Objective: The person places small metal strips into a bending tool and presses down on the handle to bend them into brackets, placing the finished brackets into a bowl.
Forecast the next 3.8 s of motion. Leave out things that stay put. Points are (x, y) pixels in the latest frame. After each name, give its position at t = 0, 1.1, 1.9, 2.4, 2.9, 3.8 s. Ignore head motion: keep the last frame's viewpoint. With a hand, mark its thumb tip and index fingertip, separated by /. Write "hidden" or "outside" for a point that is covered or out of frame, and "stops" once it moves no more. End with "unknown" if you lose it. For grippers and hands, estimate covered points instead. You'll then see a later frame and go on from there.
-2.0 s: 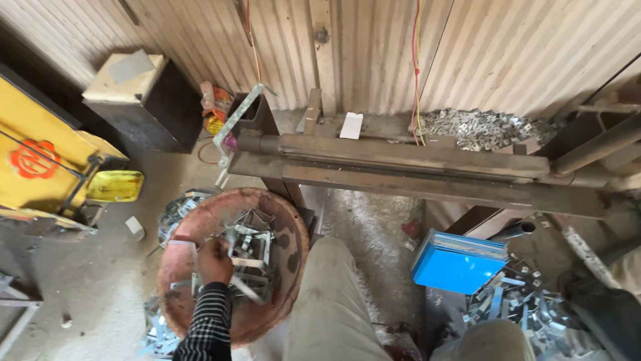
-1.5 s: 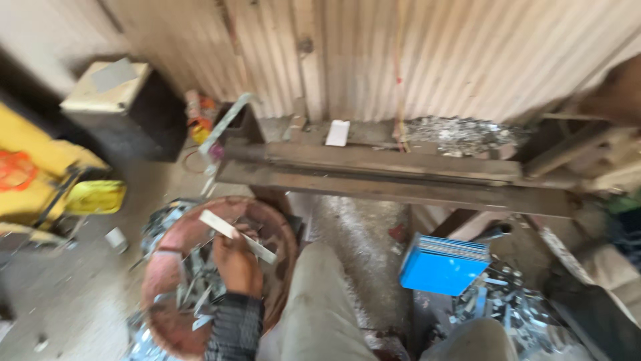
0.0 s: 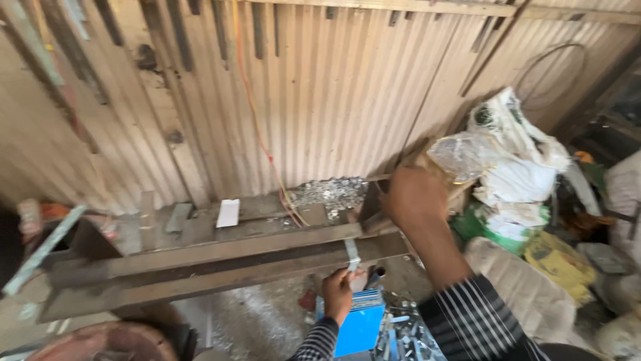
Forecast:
small galvanized metal strip: (353, 257) (372, 283) (356, 265) (353, 257) (352, 257) (355, 277)
left hand: (354, 273)/(360, 271) (362, 292)/(376, 285) (355, 285)/(362, 287) (352, 273)/(354, 272) (352, 273)/(359, 276) (364, 302)/(365, 300)
right hand: (388, 201)/(403, 187) (384, 226)/(396, 215) (386, 212)/(394, 210) (387, 200)/(399, 196) (393, 220)/(401, 208) (397, 237)/(403, 220)

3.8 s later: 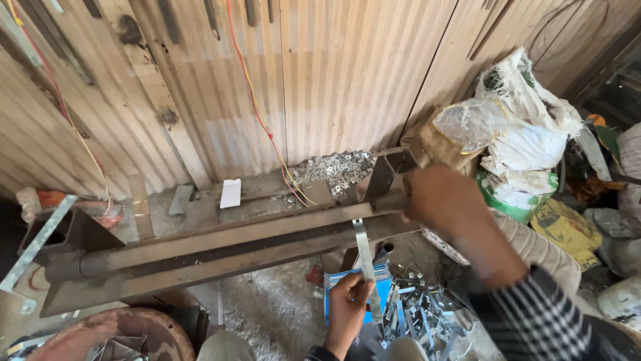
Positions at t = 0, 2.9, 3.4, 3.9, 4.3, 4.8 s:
bending tool lever handle: (396, 203) hidden hidden hidden (384, 194) (386, 192)
small galvanized metal strip: hidden hidden hidden (127, 356) (292, 288) (364, 249)
left hand: (374, 283)/(375, 281) outside outside (132, 354)/(138, 347) (298, 322)/(309, 325) (360, 275)/(366, 277)

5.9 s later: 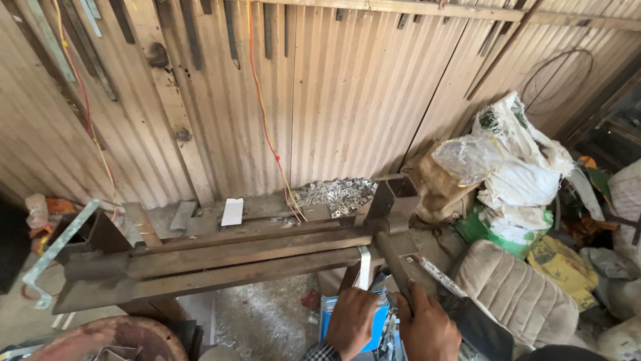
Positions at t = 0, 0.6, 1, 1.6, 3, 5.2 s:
bending tool lever handle: (397, 269) (395, 224) (393, 214) (392, 215) (400, 225) (400, 206)
small galvanized metal strip: (364, 271) (393, 284) (382, 265) (363, 256) (384, 330) hidden
left hand: (375, 309)/(376, 297) (386, 282)/(388, 279) (388, 295)/(391, 288) (363, 275)/(367, 274) outside/(393, 355) outside
right hand: (400, 295)/(414, 283) (399, 234)/(409, 221) (403, 209)/(413, 203) (403, 208)/(414, 204) (401, 211)/(414, 209) (411, 191)/(419, 178)

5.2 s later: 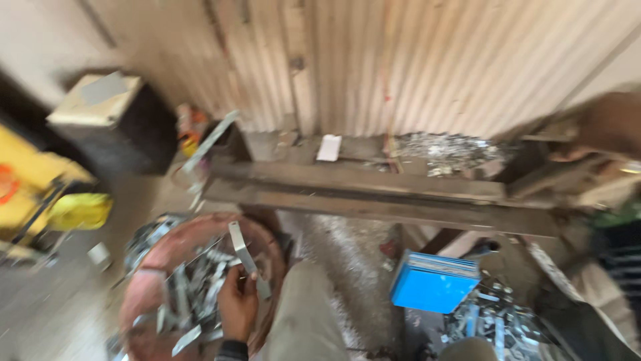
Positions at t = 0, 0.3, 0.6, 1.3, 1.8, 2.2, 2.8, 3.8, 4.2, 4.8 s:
bending tool lever handle: (551, 174) (545, 178) (548, 177) (547, 195) (523, 243) (549, 216) (551, 183) (556, 188) (542, 235) (529, 242)
small galvanized metal strip: (247, 261) (412, 246) (473, 232) (472, 225) (474, 236) (479, 224) (537, 238) (475, 223) (469, 237) (467, 237)
left hand: (253, 278)/(250, 272) (407, 269)/(415, 269) (463, 254)/(466, 253) (457, 242)/(464, 234) (482, 298)/(491, 292) (467, 266)/(463, 266) (529, 269)/(540, 264) (476, 238)/(482, 246) (466, 255)/(469, 242) (463, 261)/(460, 260)
right hand: (579, 158)/(596, 143) (559, 162)/(577, 153) (562, 162)/(584, 161) (564, 182)/(593, 170) (525, 272)/(541, 272) (550, 228)/(568, 224) (566, 171)/(580, 161) (573, 180)/(594, 178) (545, 256)/(566, 254) (530, 270)/(554, 256)

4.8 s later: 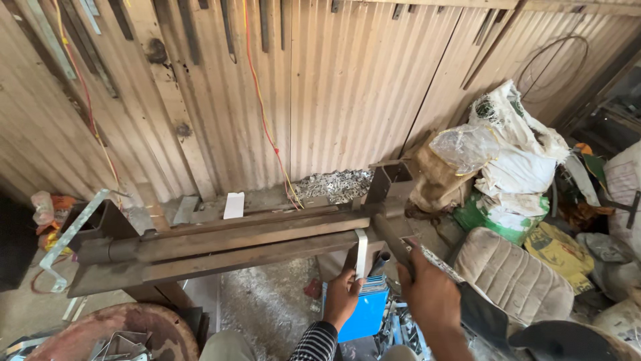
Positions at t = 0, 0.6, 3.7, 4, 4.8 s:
bending tool lever handle: (395, 246) (393, 201) hidden (385, 196) (381, 194)
small galvanized metal strip: hidden hidden outside (181, 359) (360, 251)
left hand: (362, 278)/(361, 278) (368, 286)/(372, 290) (144, 348)/(143, 343) outside (355, 273)/(361, 273)
right hand: (401, 268)/(414, 251) (397, 192)/(408, 190) unknown

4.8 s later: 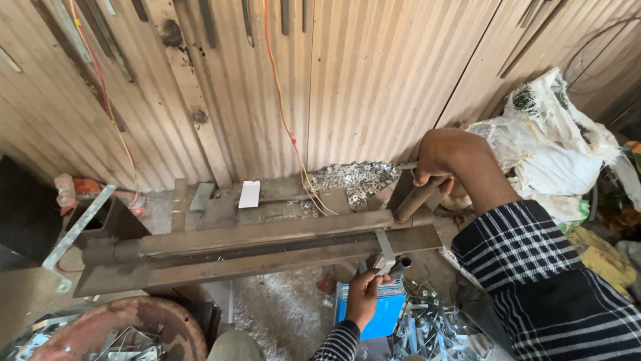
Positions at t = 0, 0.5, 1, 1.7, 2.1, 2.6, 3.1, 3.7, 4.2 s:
bending tool lever handle: (416, 199) (417, 194) (417, 250) (415, 202) (420, 201) (419, 201) (420, 204) (418, 257) (420, 211)
small galvanized metal strip: (386, 254) (384, 251) (379, 260) (398, 242) (453, 280) (383, 250) (381, 246) (381, 258) (421, 306)
left hand: (378, 277)/(385, 277) (380, 264)/(385, 269) (370, 283)/(369, 274) (416, 276)/(414, 274) (438, 291)/(452, 285) (379, 267)/(382, 263) (381, 261)/(384, 256) (381, 273)/(383, 274) (420, 334)/(424, 333)
right hand: (422, 185)/(435, 179) (420, 181)/(433, 176) (422, 279)/(440, 276) (421, 196)/(434, 195) (428, 185)/(438, 182) (428, 188)/(439, 184) (426, 192)/(438, 191) (422, 288)/(435, 282) (426, 201)/(437, 196)

